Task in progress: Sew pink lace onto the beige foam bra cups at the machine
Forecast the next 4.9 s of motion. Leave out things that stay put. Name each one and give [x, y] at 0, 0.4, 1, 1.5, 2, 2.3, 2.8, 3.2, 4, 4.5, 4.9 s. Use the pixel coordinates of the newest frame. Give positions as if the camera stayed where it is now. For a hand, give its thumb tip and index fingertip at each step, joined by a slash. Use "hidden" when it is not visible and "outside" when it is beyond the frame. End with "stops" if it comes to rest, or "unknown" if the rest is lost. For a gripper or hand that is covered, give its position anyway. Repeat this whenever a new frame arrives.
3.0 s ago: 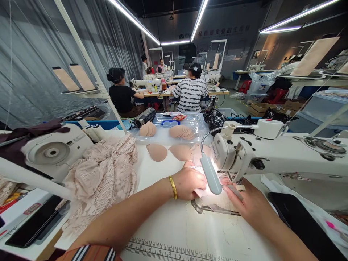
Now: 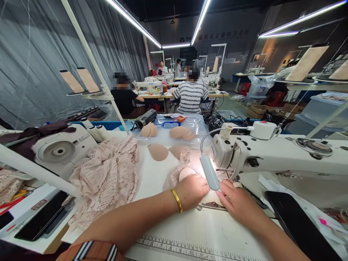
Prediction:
pink lace piece with sewn-on foam cups: [189, 171] [188, 170] [185, 196] outside outside outside outside outside outside hidden hidden
pink lace panel with sheer lining: hidden hidden hidden [116, 162] [107, 150] [83, 125] [180, 219] [174, 222] [183, 224] [179, 212] [183, 207]
beige foam bra cup: [177, 152] [177, 152] [177, 152] [177, 152] [177, 152] [177, 152] [177, 152] [177, 152] [177, 152] [177, 152] [185, 154]
black thread snips: [254, 197] [254, 197] [254, 197] [254, 197] [254, 197] [237, 189] [192, 222] [176, 208] [254, 210] stops
right hand: [219, 190]/[217, 194] [219, 190]/[217, 194] [191, 216]/[180, 216] unknown

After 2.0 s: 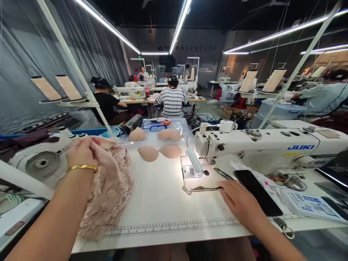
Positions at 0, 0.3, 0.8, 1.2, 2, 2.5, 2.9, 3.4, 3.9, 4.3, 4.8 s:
pink lace panel with sheer lining: [102, 154] [85, 131] [176, 203] [171, 204] [179, 203] [175, 196] [177, 194] [183, 204] [177, 204] [180, 184] [148, 188]
beige foam bra cup: [170, 151] [170, 151] [170, 151] [170, 151] [170, 151] [170, 151] [173, 153] [180, 186] [179, 199] [182, 181] [192, 185]
black thread snips: [223, 174] [216, 173] [185, 200] [173, 193] [227, 183] stops
left hand: [92, 122]/[97, 130] [134, 137]/[132, 141] [171, 193]/[166, 176] [167, 196]/[166, 176] [179, 190]/[176, 198] [168, 169]/[167, 169] [178, 149]/[175, 146] [171, 184]/[168, 177] [176, 200]/[179, 190] [179, 192]/[177, 190] [187, 183]/[186, 186]
right hand: [221, 192]/[216, 187] [221, 175]/[219, 179] [183, 203]/[181, 199] [175, 194]/[175, 195] [191, 198]/[185, 182] [188, 188]/[190, 195] [185, 182]/[190, 191] [197, 175]/[189, 185] [190, 191]/[184, 192] [190, 182]/[184, 187] [203, 183]/[194, 182]

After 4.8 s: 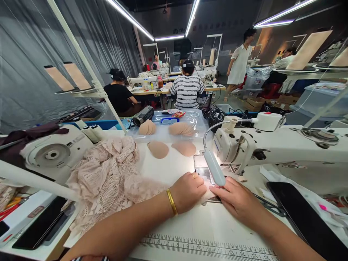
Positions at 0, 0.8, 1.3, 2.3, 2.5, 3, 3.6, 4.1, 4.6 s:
pink lace panel with sheer lining: [155, 190] [156, 187] [157, 177] [159, 181] [161, 186] [160, 190] [177, 200] [179, 196] [219, 229]
beige foam bra cup: [207, 194] [210, 190] [211, 183] [206, 185] [189, 192] [203, 217] [212, 225] [213, 217] [218, 206]
left hand: [200, 189]/[198, 193] [209, 191]/[201, 189] [209, 182]/[208, 180] [199, 184]/[207, 182] [208, 236]/[209, 225] [181, 187]/[187, 192] [204, 204]/[207, 195] [209, 197]/[209, 192] [200, 225]/[202, 233]
right hand: [222, 193]/[210, 190] [222, 192]/[214, 193] [222, 187]/[220, 193] [214, 188]/[211, 183] [205, 190]/[205, 177] [221, 245]/[219, 226] [224, 228]/[225, 197] [222, 229]/[224, 197] [218, 194]/[215, 201]

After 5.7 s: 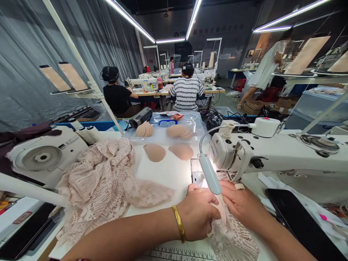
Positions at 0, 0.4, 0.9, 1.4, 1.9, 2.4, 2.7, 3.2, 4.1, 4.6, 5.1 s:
pink lace panel with sheer lining: [224, 228] [224, 225] [216, 213] [217, 213] [212, 202] [212, 203] [212, 209] [210, 205] [198, 231] [194, 239] [204, 240]
beige foam bra cup: [219, 207] [218, 205] [212, 198] [213, 198] [209, 193] [210, 193] [210, 197] [208, 199] [201, 221] [193, 220] [189, 218]
black thread snips: hidden hidden hidden hidden hidden hidden hidden hidden [247, 203] [209, 218] [216, 213]
left hand: [207, 222]/[214, 227] [205, 216]/[206, 219] [198, 200]/[198, 201] [194, 198]/[199, 201] [192, 190]/[198, 192] [192, 195]/[203, 194] [193, 199]/[199, 199] [205, 199]/[190, 205] [191, 204]/[193, 203] [193, 207]/[197, 207] [195, 205]/[193, 205]
right hand: [225, 194]/[212, 192] [227, 193]/[215, 192] [228, 195]/[215, 194] [229, 195]/[219, 197] [231, 187]/[228, 191] [230, 189]/[223, 186] [228, 189]/[224, 187] [224, 198]/[214, 191] [254, 208]/[250, 208] [205, 215]/[205, 205] [205, 208]/[209, 210]

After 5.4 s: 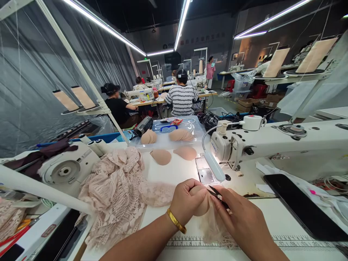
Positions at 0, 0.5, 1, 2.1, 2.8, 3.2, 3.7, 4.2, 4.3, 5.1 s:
beige foam bra cup: [202, 204] [202, 203] [203, 203] [202, 202] [202, 202] [203, 204] [203, 202] [211, 203] stops
black thread snips: [219, 196] [218, 196] [213, 192] [217, 196] [216, 194] [214, 192] [224, 194] [227, 196] [225, 198] [232, 196]
left hand: [205, 192]/[205, 193] [205, 191]/[205, 192] [205, 191]/[206, 194] [207, 189]/[204, 191] [206, 189]/[204, 191] [208, 191]/[205, 193] [208, 192]/[206, 194] [213, 199]/[214, 201] [214, 202]/[216, 204] [211, 200]/[211, 202]
right hand: [216, 199]/[213, 189] [216, 197]/[212, 188] [217, 196]/[212, 186] [216, 197]/[212, 188] [218, 196]/[212, 186] [219, 195]/[213, 185] [216, 195]/[214, 190] [217, 197]/[219, 201] [214, 200]/[223, 207] [218, 198]/[227, 206]

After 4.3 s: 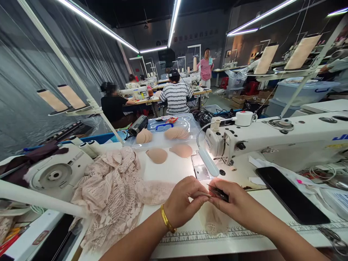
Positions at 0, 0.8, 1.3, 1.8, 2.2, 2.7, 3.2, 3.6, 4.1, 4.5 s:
pink lace panel with sheer lining: [213, 216] [215, 216] [212, 210] [210, 216] [205, 221] [200, 231] [192, 230] [184, 232] [179, 233] [182, 226]
beige foam bra cup: [207, 199] [206, 199] [199, 194] [201, 195] [222, 217] [217, 222] [218, 223] [208, 232] [210, 236] [209, 218]
black thread snips: [219, 193] [225, 190] [238, 184] [248, 184] stops
left hand: [209, 197]/[210, 198] [206, 195]/[206, 197] [203, 190]/[200, 192] [205, 189]/[201, 191] [208, 195]/[203, 187] [211, 200]/[206, 196] [215, 207]/[212, 197] [213, 211]/[205, 208] [215, 207]/[202, 212] [206, 188]/[197, 201]
right hand: [209, 195]/[217, 201] [212, 193]/[221, 200] [234, 182]/[236, 183] [214, 186]/[215, 195] [218, 184]/[218, 196] [219, 189]/[218, 199] [220, 193]/[218, 201] [228, 203]/[226, 214] [230, 210]/[229, 220] [221, 205]/[220, 202]

